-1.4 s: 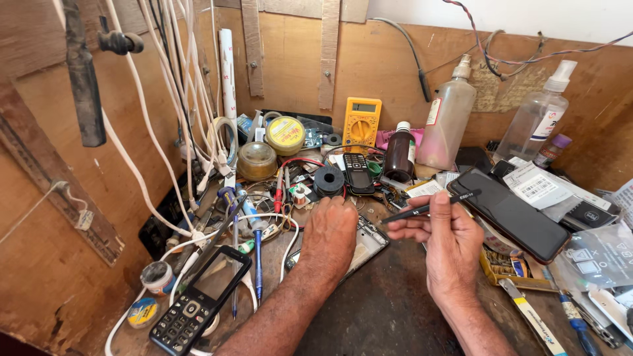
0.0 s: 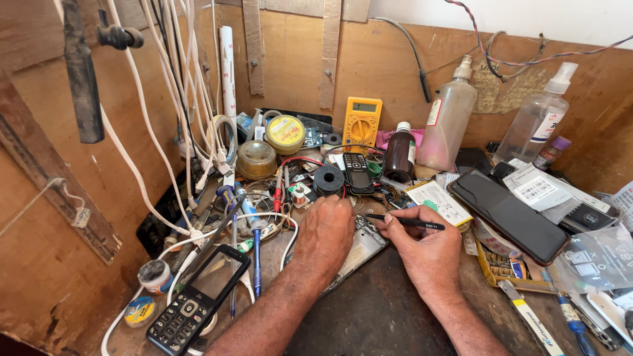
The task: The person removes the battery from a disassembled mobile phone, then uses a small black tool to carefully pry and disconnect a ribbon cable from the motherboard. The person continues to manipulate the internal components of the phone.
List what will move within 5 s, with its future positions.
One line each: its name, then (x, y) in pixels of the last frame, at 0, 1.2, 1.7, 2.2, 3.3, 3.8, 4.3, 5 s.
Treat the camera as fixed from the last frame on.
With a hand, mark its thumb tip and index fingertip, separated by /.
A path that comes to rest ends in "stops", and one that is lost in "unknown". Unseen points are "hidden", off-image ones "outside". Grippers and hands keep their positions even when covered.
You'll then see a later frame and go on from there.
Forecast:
black tweezers: (405, 222) (407, 221) (405, 223) (409, 219) (386, 202) (385, 204) stops
left hand: (346, 214)/(345, 218) (339, 225)/(347, 217) (342, 227)/(349, 219) (342, 226)/(350, 220) (346, 215)/(350, 209) (355, 217)/(356, 189) (352, 217)/(349, 178) (355, 217)/(343, 173)
right hand: (389, 219)/(390, 217) (391, 219)/(391, 216) (390, 219)/(390, 218) (393, 215)/(393, 214) (364, 206)/(371, 215) (365, 205)/(369, 215) (365, 208)/(369, 216) (365, 213)/(370, 220)

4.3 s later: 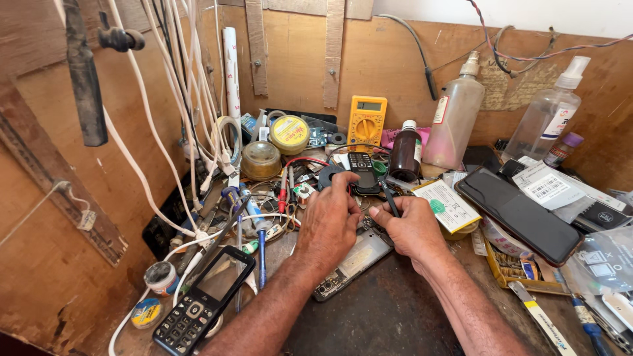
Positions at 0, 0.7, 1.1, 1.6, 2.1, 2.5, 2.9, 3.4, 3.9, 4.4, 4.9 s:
black tweezers: (392, 205) (391, 208) (396, 206) (400, 208) (400, 207) (400, 207) (401, 208) (406, 187) (444, 219) (449, 212) (415, 210)
left hand: (357, 218)/(354, 178) (361, 217)/(348, 173) (357, 216)/(343, 177) (355, 217)/(342, 178) (355, 217)/(347, 180) (355, 215)/(349, 182) (357, 211)/(356, 180) (356, 211)/(359, 185) (360, 207)/(365, 187) (358, 204)/(366, 190) (360, 212)/(360, 186)
right hand: (370, 208)/(374, 216) (371, 213)/(376, 220) (374, 209)/(381, 220) (378, 209)/(385, 217) (378, 211)/(384, 220) (378, 210)/(383, 219) (379, 210)/(384, 221) (425, 183)/(399, 197) (479, 189)/(430, 197) (430, 212)/(424, 208) (408, 208)/(395, 213)

